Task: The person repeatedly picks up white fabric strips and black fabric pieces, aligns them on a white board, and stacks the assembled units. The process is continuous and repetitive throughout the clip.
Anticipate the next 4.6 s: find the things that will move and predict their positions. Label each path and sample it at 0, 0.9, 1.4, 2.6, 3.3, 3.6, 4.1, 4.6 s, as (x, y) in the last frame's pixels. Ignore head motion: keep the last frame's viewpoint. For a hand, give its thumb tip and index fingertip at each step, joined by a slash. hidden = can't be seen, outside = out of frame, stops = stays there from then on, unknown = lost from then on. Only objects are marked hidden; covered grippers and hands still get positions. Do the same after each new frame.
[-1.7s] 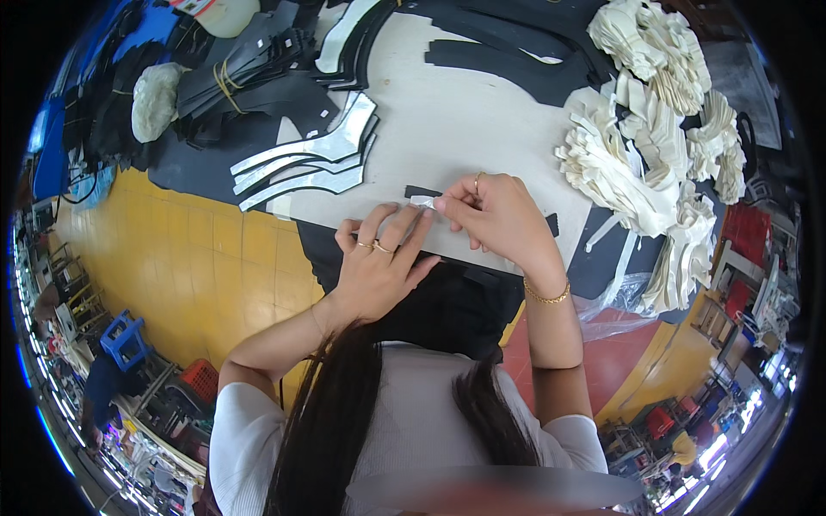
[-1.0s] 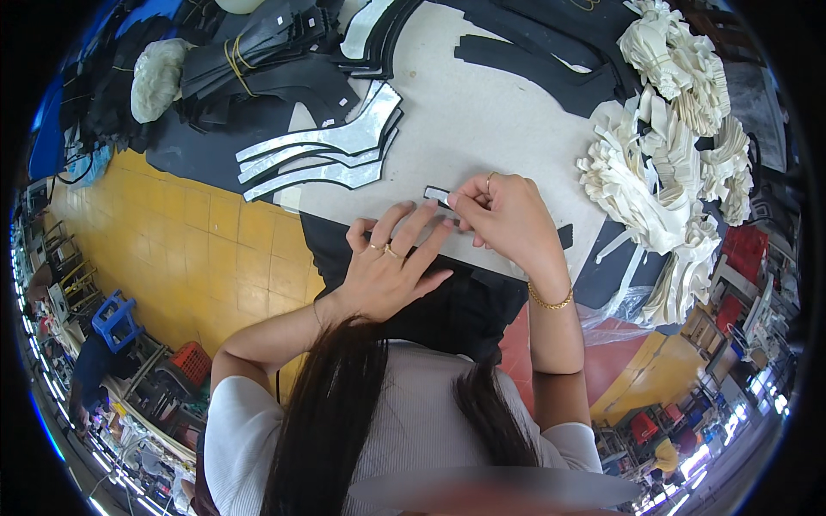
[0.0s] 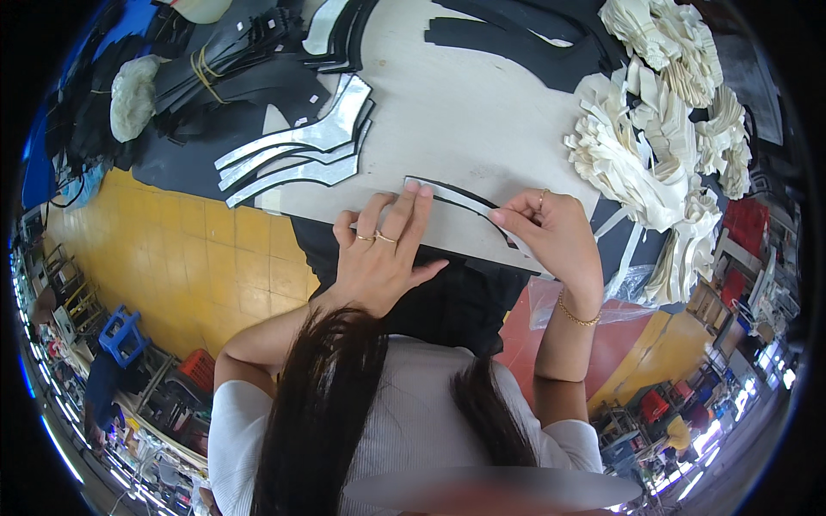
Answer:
white curved fabric strip: (484, 210) (475, 208) (473, 204) (488, 219) (488, 219) (487, 218) (492, 220) (426, 221)
black curved fabric piece: (484, 203) (484, 203) (484, 203) (484, 203) (484, 203) (484, 203) (495, 213) (418, 217)
left hand: (434, 261)/(426, 190) (436, 256)/(449, 204) (475, 266)/(486, 210) (461, 270)/(504, 239) (461, 268)/(504, 241) (458, 267)/(506, 241) (463, 257)/(504, 239) (374, 226)/(402, 213)
right hand: (488, 212)/(500, 220) (492, 211)/(505, 216) (497, 218)/(508, 218) (527, 229)/(549, 198) (541, 213)/(560, 211) (535, 210)/(566, 198) (519, 221)/(559, 199) (613, 217)/(618, 206)

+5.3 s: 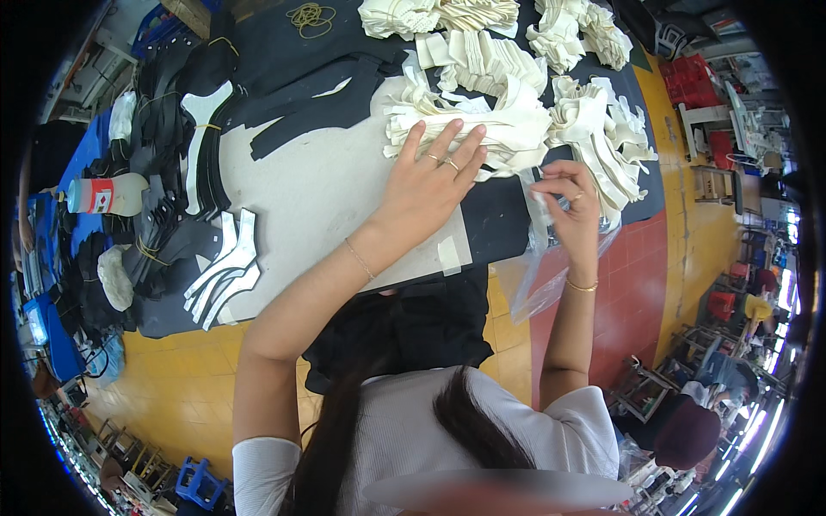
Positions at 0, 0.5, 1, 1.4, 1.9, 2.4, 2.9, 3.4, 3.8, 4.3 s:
white curved fabric strip: (519, 160) (532, 188) (549, 207) (549, 190) (540, 171) (543, 160) (526, 182) (538, 211) (538, 210) (526, 211)
left hand: (458, 181)/(484, 153) (487, 205)/(503, 180) (521, 189)/(520, 188) (525, 182)/(528, 176) (511, 168)/(531, 152) (497, 145)/(515, 138) (496, 149)/(529, 138) (494, 183)/(505, 183) (500, 191)/(515, 182) (492, 202)/(500, 191)
right hand: (535, 198)/(534, 186) (549, 225)/(551, 216) (551, 212)/(570, 181) (537, 197)/(564, 167) (534, 201)/(542, 190) (636, 243)/(644, 242) (589, 264)/(594, 253) (595, 270)/(601, 262) (598, 266)/(604, 260) (560, 241)/(566, 229)

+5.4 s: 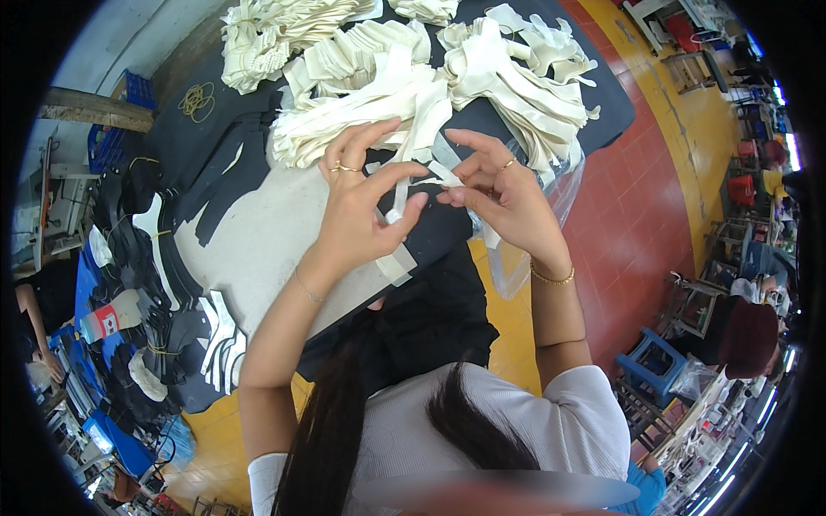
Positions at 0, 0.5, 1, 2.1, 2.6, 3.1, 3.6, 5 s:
white curved fabric strip: (436, 178) (436, 179) (454, 186) (485, 182) (483, 182) stops
white curved fabric strip: hidden hidden hidden hidden hidden hidden (423, 118) (364, 129)
left hand: (418, 199)/(420, 180) (433, 190)/(430, 176) (437, 202)/(445, 185) (407, 249)/(412, 232) (379, 194)/(368, 169) (375, 211)/(372, 195) (427, 149)/(415, 126) (332, 162)/(347, 148)
right hand: (452, 192)/(447, 137) (457, 203)/(464, 130) (460, 202)/(474, 119) (478, 123)/(486, 86) (417, 168)/(395, 159) (394, 187)/(388, 182) (482, 70)/(464, 61) outside

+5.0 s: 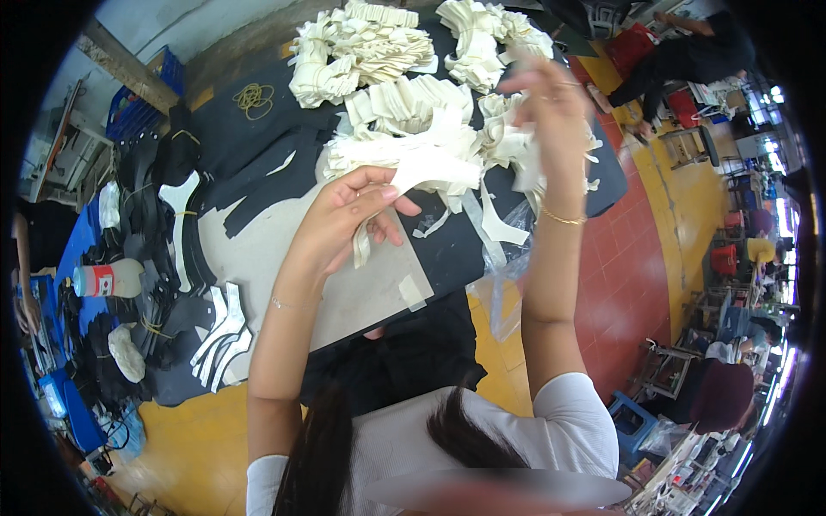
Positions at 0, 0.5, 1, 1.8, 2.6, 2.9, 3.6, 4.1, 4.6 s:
white curved fabric strip: (419, 168) (407, 191) (367, 135) (383, 157) (378, 196) (402, 189) (379, 199) (267, 156) (393, 247)
left hand: (389, 188)/(400, 180) (386, 212)/(386, 187) (364, 192)/(374, 157) (361, 204)/(372, 172) (357, 221)/(358, 204) (382, 226)/(384, 203) (355, 198)/(353, 173) (285, 173)/(258, 139) (362, 258)/(369, 253)
right hand: (521, 78)/(516, 60) (396, 207)/(385, 164) (386, 192)/(385, 175) (384, 207)/(387, 195) (390, 236)/(397, 223) (387, 223)/(401, 215) (433, 213)/(441, 218) (565, 267)/(567, 266) (521, 280)/(524, 267)

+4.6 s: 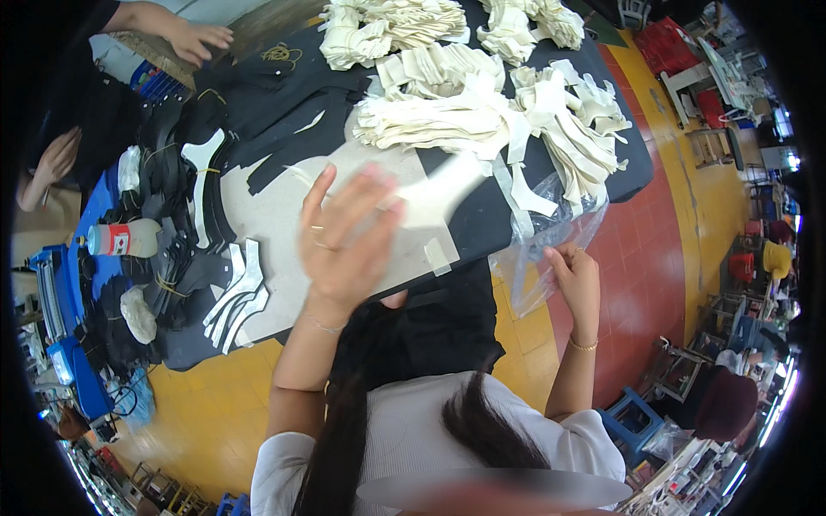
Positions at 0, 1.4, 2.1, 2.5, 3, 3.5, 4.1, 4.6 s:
white curved fabric strip: (423, 201) (450, 190) (458, 196) (460, 193) (412, 175) (530, 191) (439, 167) (550, 190)
cream curved fabric strip: hidden hidden hidden hidden (391, 181) (437, 177) (405, 173) (405, 173)
left hand: (390, 212)/(399, 205) (384, 215)/(379, 188) (394, 198)/(389, 181) (393, 203)/(388, 176) (387, 187)/(384, 159) (363, 172)/(371, 165) (397, 175)/(407, 186) (376, 164)/(369, 155)
right hand: (546, 255)/(550, 243) (415, 201)/(417, 191) (406, 201)/(407, 200) (403, 202)/(401, 202) (416, 181)/(415, 182) (624, 172)/(603, 164) (430, 184)/(431, 178) (612, 166)/(613, 150)

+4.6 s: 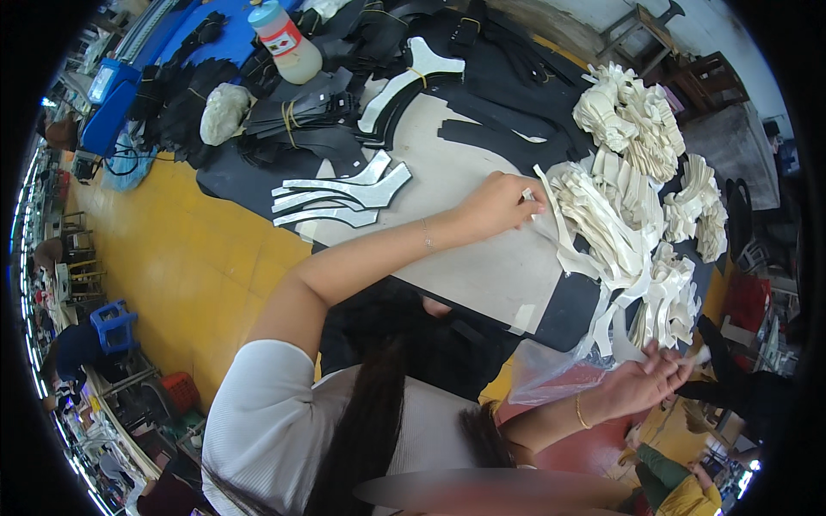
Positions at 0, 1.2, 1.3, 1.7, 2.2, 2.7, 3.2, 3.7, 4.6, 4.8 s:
white curved fabric strip: (625, 343) (607, 328) (586, 312) (496, 303) (488, 282) (487, 282) (487, 282) (485, 268) (482, 268) (488, 283)
black curved fabric piece: (497, 144) (523, 291) (498, 288) (488, 271) stops
left hand: (545, 215)/(542, 202) (500, 269)/(506, 258) (475, 265)/(483, 254) (432, 275)/(447, 249) (436, 280)/(452, 251) (436, 280)/(451, 251) (433, 280)/(449, 250) (432, 278)/(450, 244) (456, 289)/(477, 260) (451, 288)/(471, 259)
right hand: (671, 363)/(679, 354) (611, 328)/(607, 324) (589, 316)/(582, 315) (479, 253)/(477, 265) (462, 236)/(461, 248) (462, 237)/(461, 249) (461, 237)/(460, 249) (481, 260)/(485, 274) (486, 271)/(492, 277) (507, 295)/(515, 298)

